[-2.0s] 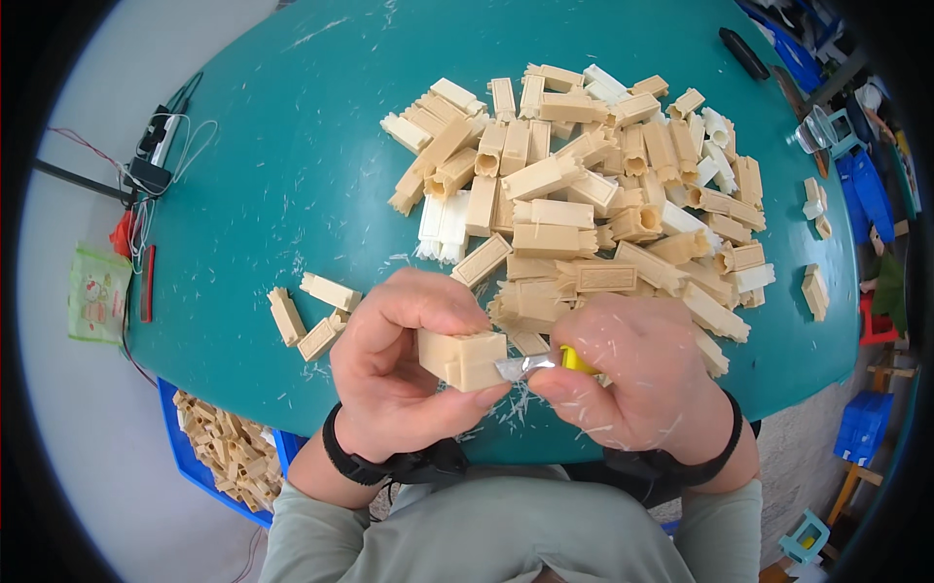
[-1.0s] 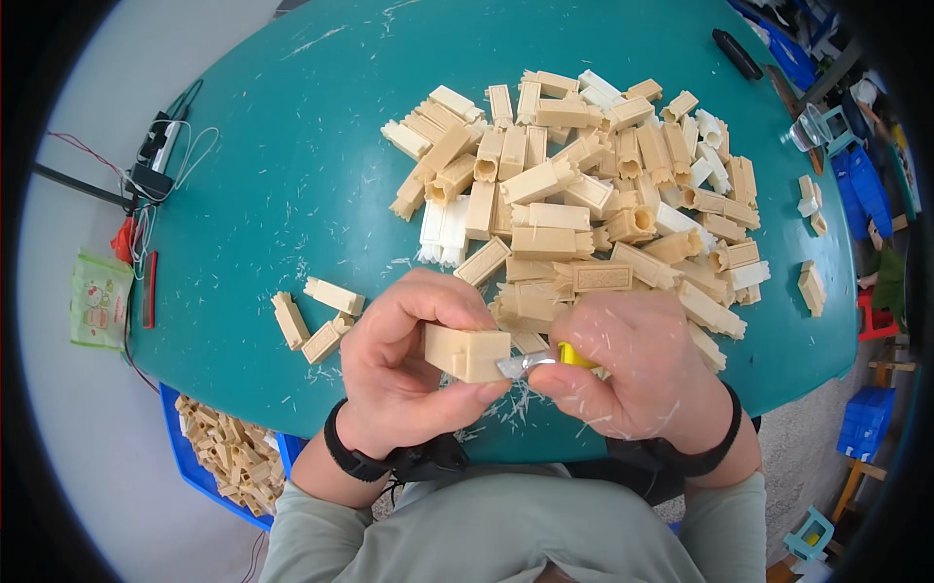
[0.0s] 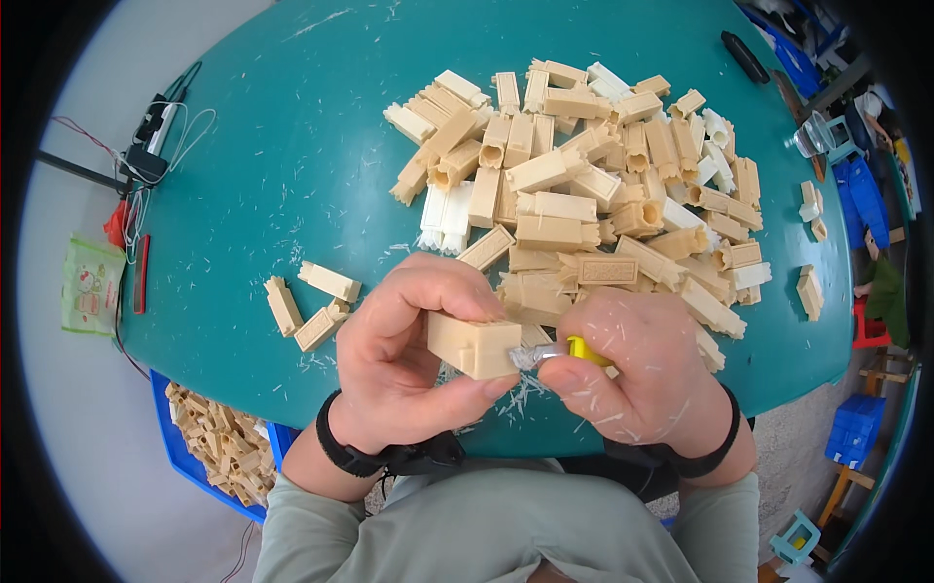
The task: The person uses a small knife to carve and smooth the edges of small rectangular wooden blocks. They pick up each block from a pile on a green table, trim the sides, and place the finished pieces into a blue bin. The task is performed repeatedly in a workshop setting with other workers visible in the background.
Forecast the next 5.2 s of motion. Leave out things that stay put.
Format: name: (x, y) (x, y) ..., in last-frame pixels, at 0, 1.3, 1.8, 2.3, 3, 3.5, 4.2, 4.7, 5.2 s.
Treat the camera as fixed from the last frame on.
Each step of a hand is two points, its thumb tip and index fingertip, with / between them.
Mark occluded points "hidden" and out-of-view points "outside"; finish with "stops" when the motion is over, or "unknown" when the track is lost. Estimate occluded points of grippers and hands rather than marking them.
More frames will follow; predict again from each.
yellow utility knife: (572, 348) (583, 322) (579, 347) (593, 296) (575, 318) (578, 291) (623, 311) (615, 291) (598, 292)
beige rectangular block: (473, 344) (488, 353) (480, 336) (502, 387) (484, 318) (499, 342) (515, 256) (516, 259) (530, 278)
left hand: (503, 387)/(481, 314) (541, 380)/(496, 298) (514, 378)/(469, 294) (526, 427)/(493, 349) (506, 344)/(473, 299) (509, 359)/(484, 337) (467, 295)/(445, 217) (494, 298)/(499, 256) (509, 313)/(534, 275)
right hand: (534, 375)/(579, 352) (538, 352)/(567, 315) (537, 380)/(576, 348) (555, 327)/(594, 306) (547, 340)/(579, 331) (562, 306)/(587, 312) (557, 326)/(579, 295) (575, 303)/(577, 256) (577, 303)/(565, 248)

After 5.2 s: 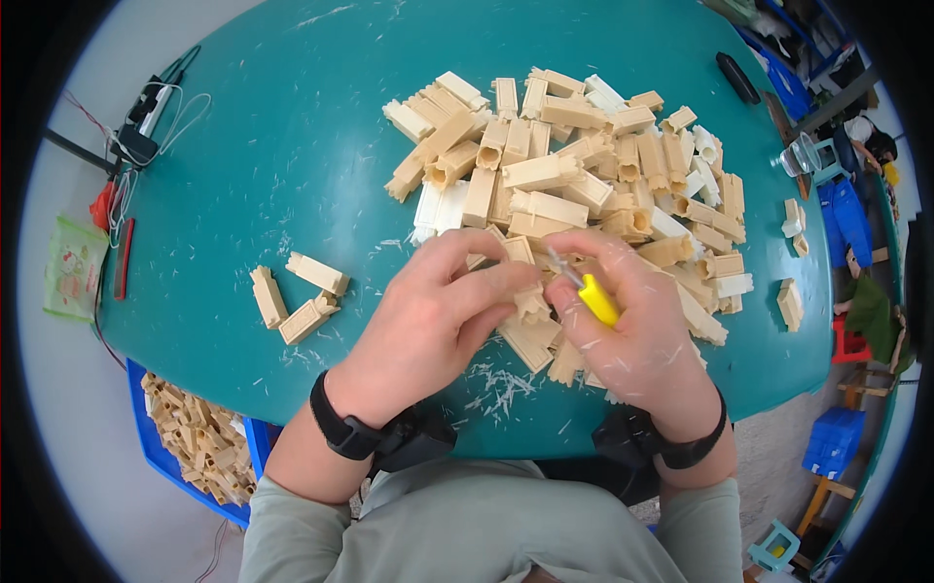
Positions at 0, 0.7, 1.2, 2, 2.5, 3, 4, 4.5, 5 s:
yellow utility knife: (590, 293) (629, 320) (628, 314) (633, 320) (644, 284) (649, 284) (569, 338) (586, 321) (592, 303)
beige rectangular block: (524, 277) (510, 323) (527, 296) (537, 298) (345, 256) (321, 267) stops
beige rectangular block: hidden hidden hidden hidden (515, 316) (511, 291) (481, 309) (486, 318) (487, 302)
left hand: (500, 312)/(528, 274) (514, 327)/(503, 235) (488, 321)/(479, 252) (475, 309)/(472, 285) (352, 258)/(354, 237) (499, 318)/(508, 275) (511, 360)/(484, 276) (512, 376)/(491, 300) (513, 357)/(488, 260)
right hand: (568, 303)/(559, 250) (567, 335)/(565, 262) (550, 350)/(570, 280) (559, 337)/(589, 273) (582, 289)/(604, 257) (584, 291)/(602, 256) (528, 369)/(564, 347) (541, 330)/(592, 323) (562, 326)/(586, 317)

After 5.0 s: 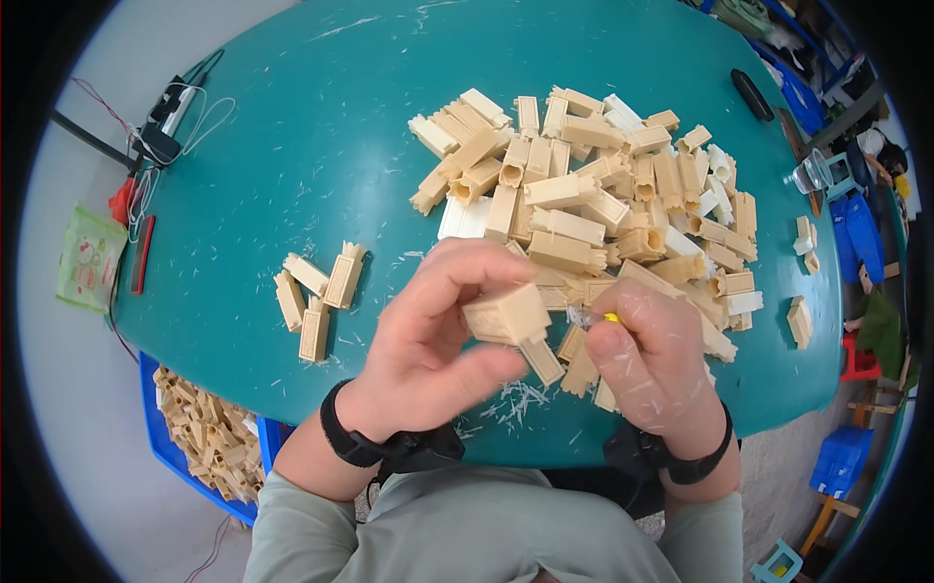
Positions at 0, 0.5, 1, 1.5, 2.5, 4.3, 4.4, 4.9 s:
yellow utility knife: (604, 318) (588, 344) (583, 349) (582, 353) (584, 359) (610, 342) (596, 343) (651, 316)
beige rectangular block: (506, 315) (495, 321) (488, 329) (494, 339) (506, 346) (489, 278) (496, 290) (569, 347)
left hand: (528, 366)/(507, 275) (519, 348)/(498, 295) (523, 356)/(478, 296) (524, 367)/(481, 310) (536, 389)/(513, 324) (499, 315)/(466, 252) (492, 301)/(462, 240) (551, 378)/(557, 287)
right hand: (575, 339)/(599, 331) (547, 372)/(587, 352) (537, 373)/(585, 358) (535, 374)/(587, 357) (543, 385)/(595, 359) (557, 362)/(583, 331) (549, 358)/(568, 320) (593, 314)/(598, 308)

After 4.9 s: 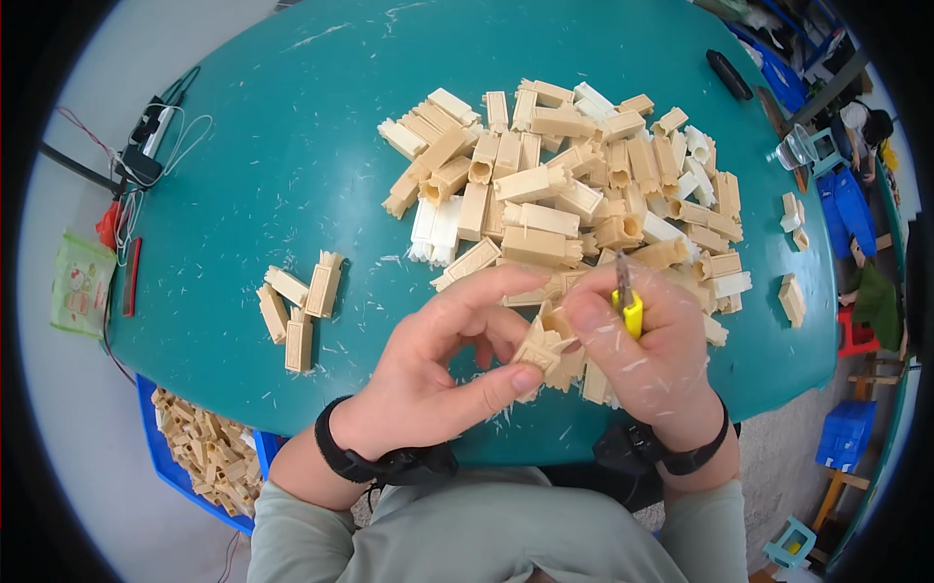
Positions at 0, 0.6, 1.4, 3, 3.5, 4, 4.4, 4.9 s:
yellow utility knife: (629, 306) (615, 317) (617, 320) (556, 354) (551, 355) (574, 333) hidden hidden
beige rectangular block: (543, 344) (518, 347) (507, 361) (516, 283) (505, 282) (489, 295) (340, 285) (322, 277)
left hand: (529, 376)/(529, 283) (497, 353)/(505, 253) (487, 355)/(523, 262) (494, 353)/(473, 334) (486, 348)/(469, 338) (471, 328)/(445, 307) (368, 299)/(353, 267) (317, 299)/(311, 263)
right hand: (568, 308)/(575, 301) (545, 345)/(570, 305) (540, 349)/(572, 300) (517, 385)/(549, 354) (508, 384)/(550, 356) (533, 359)/(560, 338) (571, 307)/(572, 310) (597, 276)/(591, 295)

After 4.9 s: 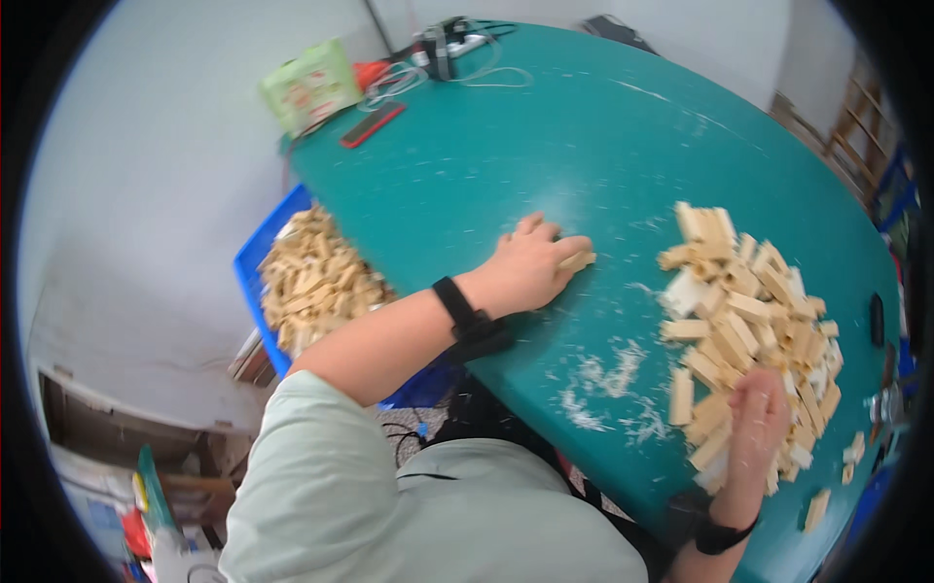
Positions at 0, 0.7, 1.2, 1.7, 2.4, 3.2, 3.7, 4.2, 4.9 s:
yellow utility knife: hidden hidden (791, 387) (777, 385) (756, 383) (733, 398) (767, 373) (745, 384) (733, 391)
beige rectangular block: (711, 249) (711, 249) (711, 249) (710, 251) (731, 350) (719, 351) (721, 384) (709, 343) (709, 341)
left hand: (561, 271)/(578, 246) (427, 244)/(426, 230) (700, 287)/(711, 264) (705, 274)/(706, 238) (725, 370)/(740, 335) (710, 383)/(726, 334) (710, 410)/(729, 371) (709, 382)/(728, 326) (702, 370)/(717, 318)
right hand: (758, 375)/(742, 389) (774, 376)/(751, 390) (791, 379)/(770, 392) (782, 372)/(767, 382) (747, 381)/(740, 390) (713, 395)/(728, 404) (746, 370)/(753, 382) (729, 383)/(740, 375) (712, 390)/(730, 386)

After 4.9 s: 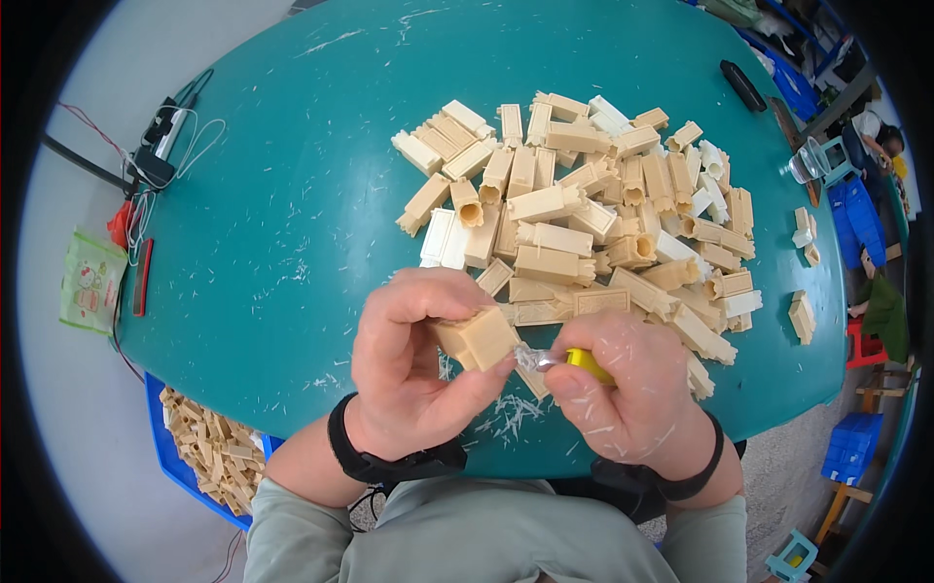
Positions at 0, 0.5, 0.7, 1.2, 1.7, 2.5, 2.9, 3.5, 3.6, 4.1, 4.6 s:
yellow utility knife: (574, 359) (571, 359) (574, 355) (583, 336) (583, 364) (633, 333) (629, 343) (625, 341) (619, 342) (599, 355) (630, 355)
beige rectangular block: (477, 338) (481, 341) (486, 346) (520, 380) (502, 354) (484, 289) (544, 352) (530, 345) (533, 347) (529, 333) (536, 315)
left hand: (507, 361)/(464, 306) (510, 363)/(468, 315) (516, 372)/(478, 317) (537, 409)/(524, 358) (535, 389)/(519, 330) (478, 318)/(457, 255) (530, 378)/(545, 266) (516, 351)/(523, 251) (520, 356)/(529, 258) (508, 350)/(501, 271) (501, 344)/(485, 306)
right hand: (537, 380)/(565, 352) (534, 381)/(565, 358) (537, 374)/(567, 355) (552, 348)/(580, 330) (554, 380)/(585, 355) (571, 345)/(595, 317) (567, 353)/(591, 329) (558, 358)/(588, 323) (556, 362)/(587, 324) (542, 385)/(569, 330) (557, 369)/(592, 321)

